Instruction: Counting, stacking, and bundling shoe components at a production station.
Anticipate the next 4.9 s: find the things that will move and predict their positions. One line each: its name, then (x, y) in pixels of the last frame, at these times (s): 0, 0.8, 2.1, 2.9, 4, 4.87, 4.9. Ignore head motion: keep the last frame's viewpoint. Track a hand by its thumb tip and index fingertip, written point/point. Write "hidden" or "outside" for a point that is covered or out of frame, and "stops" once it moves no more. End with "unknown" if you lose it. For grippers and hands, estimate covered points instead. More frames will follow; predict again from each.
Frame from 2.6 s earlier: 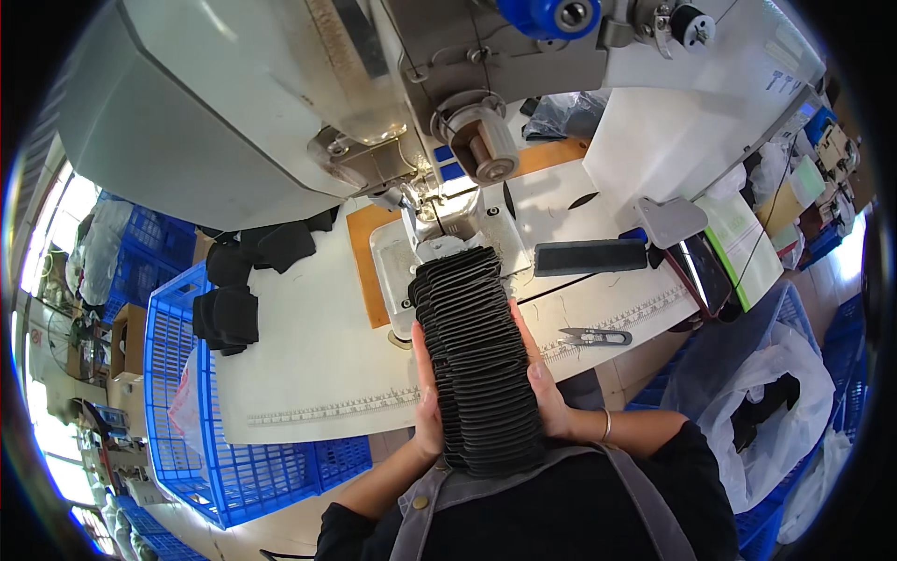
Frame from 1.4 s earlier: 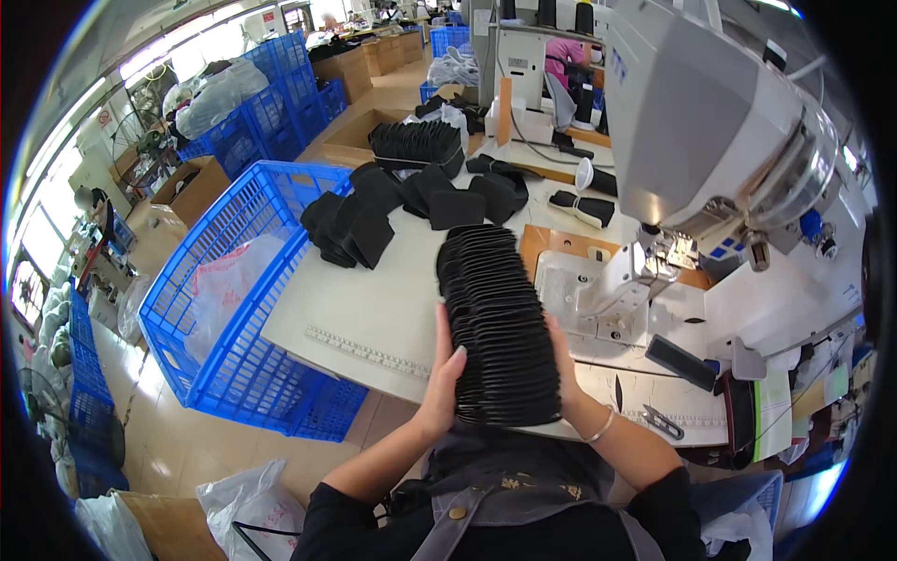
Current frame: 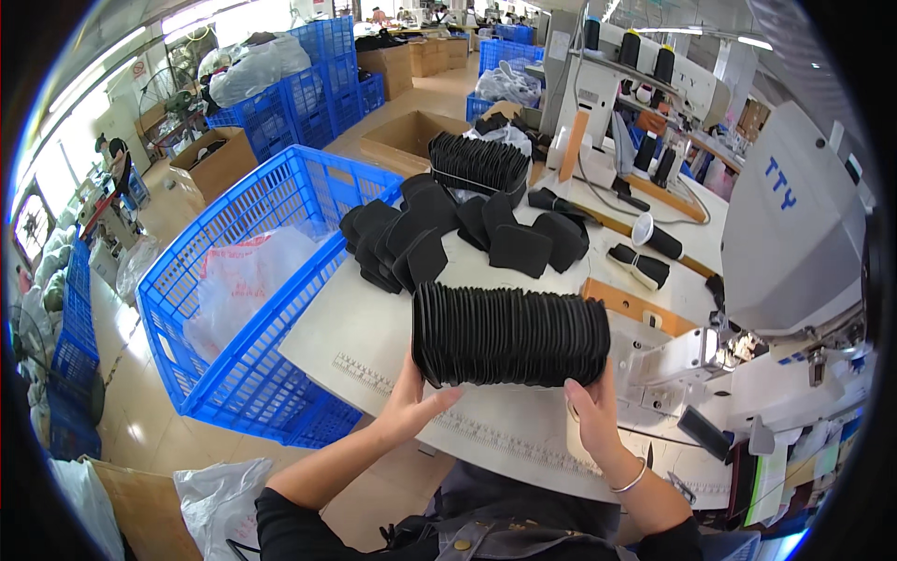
tied bundle of black shoe pieces: (510, 337) (479, 122) (593, 132) (597, 184) (582, 184) stops
small stack of black shoe pieces: (520, 250) (520, 250) (520, 250) (520, 250) (531, 271) (498, 317) (499, 317)
left hand: (460, 388)/(432, 322) (450, 107)/(445, 112) (575, 125)/(547, 109) (561, 187)/(547, 151) (514, 300)/(495, 267) (463, 328)/(465, 301) (464, 331)/(468, 305)
right hand: (567, 381)/(592, 332) (527, 154)/(544, 127) (628, 180)/(628, 176) (616, 228)/(625, 228) (550, 276)/(564, 259) (523, 327)/(521, 288) (524, 327)/(523, 287)

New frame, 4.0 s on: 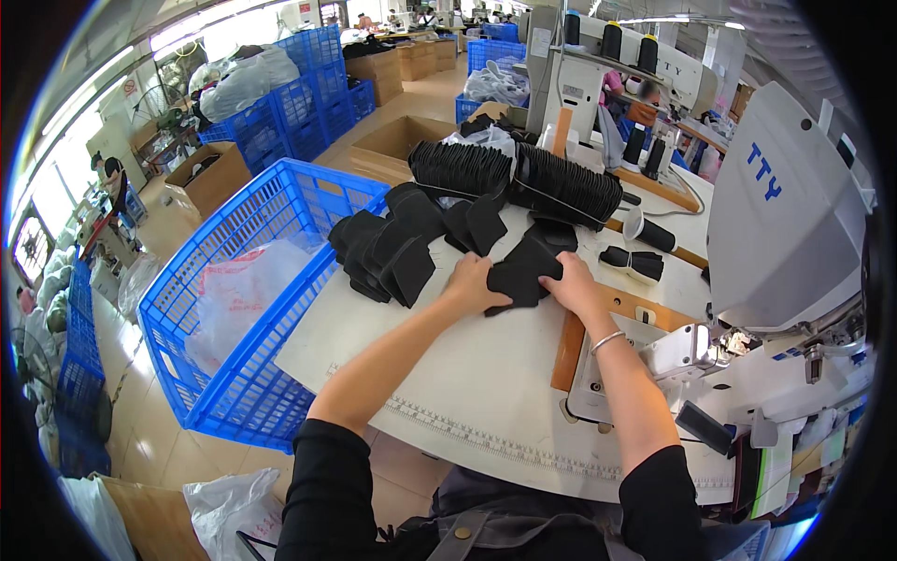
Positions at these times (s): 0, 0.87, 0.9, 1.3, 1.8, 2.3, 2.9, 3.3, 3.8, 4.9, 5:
small stack of black shoe pieces: (521, 275) (485, 325) (485, 325) (488, 339) (414, 267) (401, 264) (387, 279) (422, 275) (541, 202) hidden hidden
loose pile of black shoe pieces: (381, 255) (381, 255) (381, 255) (381, 255) (383, 257) (372, 269) (366, 285) (407, 276) (532, 195) hidden hidden
left hand: (506, 304)/(486, 272) (452, 335)/(454, 309) (453, 338)/(457, 313) (481, 361)/(472, 332) (367, 224)/(349, 223) (366, 234)/(354, 239) (354, 265)/(347, 260) (396, 277)/(394, 267) (415, 240)/(400, 231) (515, 230)/(518, 192) (528, 241)/(534, 204)
right hand: (542, 278)/(555, 260) (513, 332)/(509, 293) (514, 332)/(511, 292) (505, 342)/(514, 304) (421, 288)/(436, 256) (390, 305)/(396, 244) (397, 321)/(401, 261) (424, 311)/(435, 252) (524, 232)/(563, 208) (511, 331)/(520, 291) (509, 365)/(513, 335)

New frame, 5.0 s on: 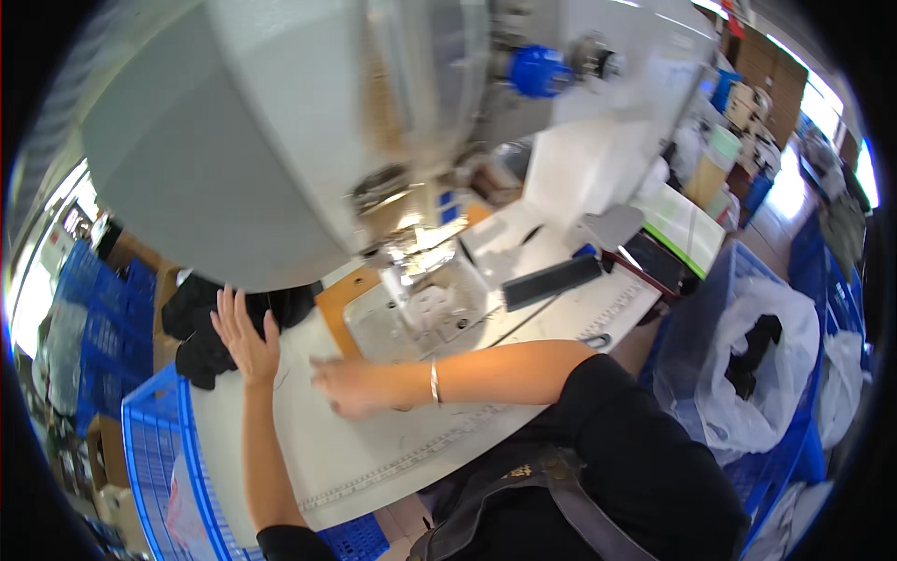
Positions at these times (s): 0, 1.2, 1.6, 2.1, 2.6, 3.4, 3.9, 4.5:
large white plastic bag: (754, 362) (734, 380) (706, 409) (701, 392) (701, 392) (718, 374) (727, 381) (727, 381)
blue plastic crate: (732, 344) (731, 362) (697, 364) stops
left hand: (262, 315)/(236, 290) (513, 420)/(529, 403) (582, 416)/(607, 406) (587, 415)/(610, 405) (598, 422)/(615, 412) (607, 419)/(622, 408) (606, 421)/(618, 409) (603, 422)/(613, 409)
right hand: (343, 408)/(324, 384) (634, 410)/(646, 415) (738, 353)/(739, 347) (711, 353)/(716, 341) (730, 354)/(743, 352) (727, 339)/(743, 327) (727, 345)/(743, 331) (720, 347)/(738, 334)

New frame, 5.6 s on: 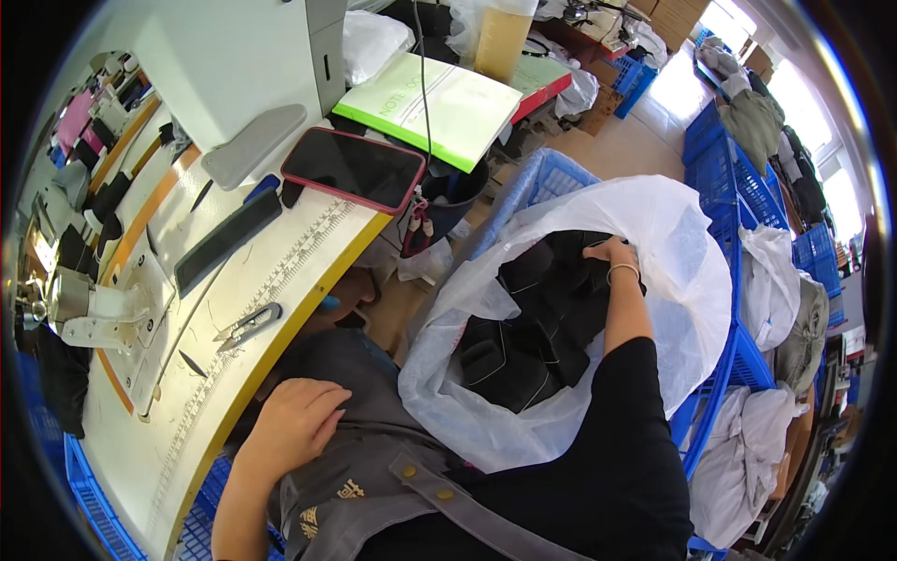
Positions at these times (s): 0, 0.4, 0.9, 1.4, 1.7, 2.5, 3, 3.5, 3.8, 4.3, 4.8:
tied bundle of black shoe pieces: (577, 261) (586, 275) (584, 287) (591, 277) (585, 277) (512, 421) (221, 514) (146, 442) (139, 422) (118, 427) (132, 423)
left hand: (339, 417)/(346, 397) (334, 421)/(339, 401) (327, 428)/(331, 410) (335, 430)/(337, 412) (332, 429)/(334, 411) (394, 479)/(381, 393) (318, 528)/(187, 446) (197, 478)/(115, 448) (198, 482)/(123, 428) (212, 486)/(120, 409) (215, 455)/(116, 390)
right hand: (572, 244)/(608, 219) (587, 254)/(611, 228) (587, 283)/(630, 259) (589, 276)/(621, 234) (587, 279)/(617, 239) (567, 433)/(517, 358) (375, 510)/(201, 418) (132, 430)/(97, 404) (138, 335)/(145, 279) (171, 405)/(169, 318) (226, 445)/(167, 352)

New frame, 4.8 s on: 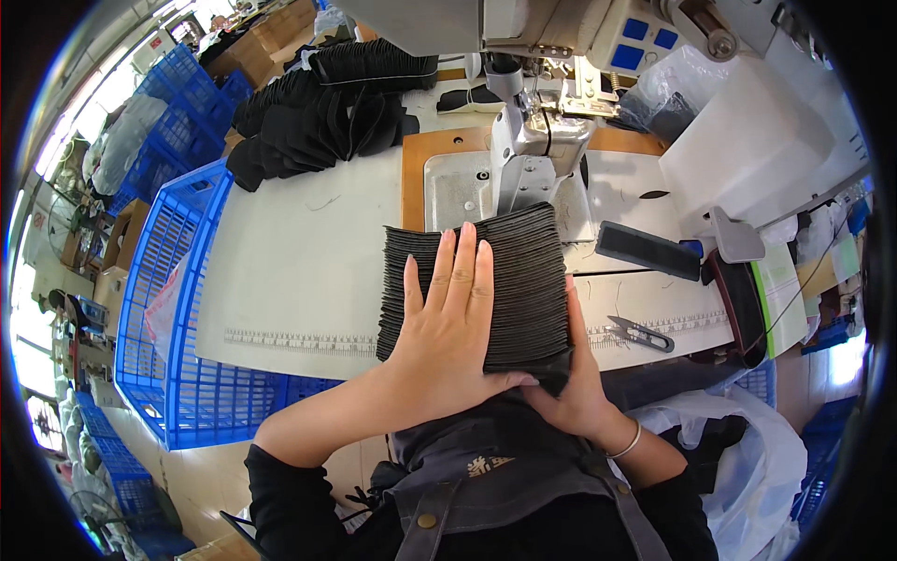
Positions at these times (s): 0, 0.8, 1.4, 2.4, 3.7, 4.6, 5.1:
left hand: (523, 388)/(483, 246) (498, 422)/(493, 327) outside (496, 403)/(503, 347) (493, 397)/(505, 386) (497, 389)/(502, 382) (500, 393)/(500, 389)
right hand: (520, 381)/(580, 283) (571, 393)/(606, 354) (594, 383)/(614, 352) (575, 400)/(598, 354) (541, 420)/(559, 399) (580, 374)/(579, 335) (564, 385)/(557, 369)

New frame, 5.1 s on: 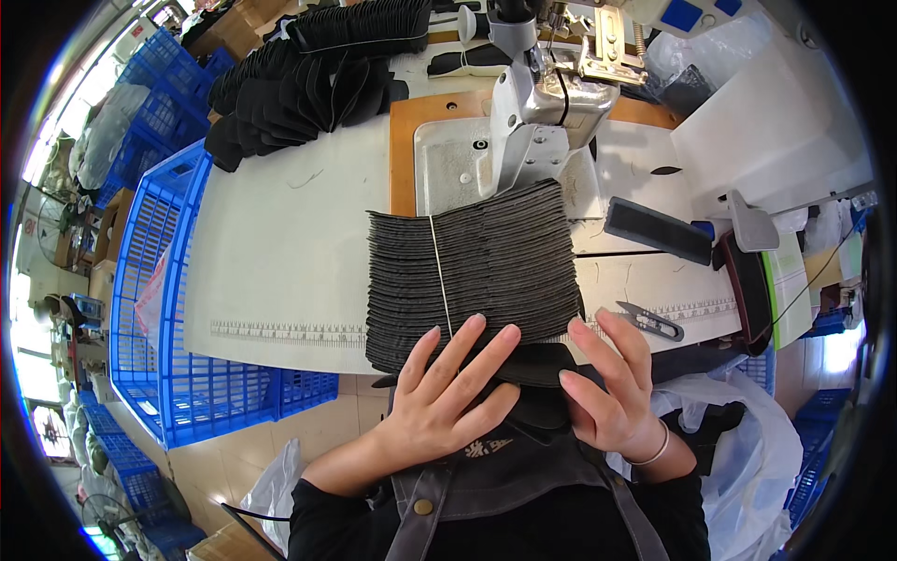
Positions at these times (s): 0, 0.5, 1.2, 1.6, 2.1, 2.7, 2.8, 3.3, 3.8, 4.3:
left hand: (500, 391)/(501, 388) (499, 394)/(500, 389) (494, 394)/(523, 376) (493, 384)/(521, 373) (496, 384)/(516, 375) stops
right hand: (569, 382)/(564, 370) (564, 389)/(563, 381) (569, 401)/(564, 388) (574, 352)/(562, 336) (561, 373)/(558, 352) (566, 384)/(556, 368) (564, 385)/(556, 367) (569, 398)/(550, 376) (566, 392)/(556, 374) (565, 402)/(552, 396)

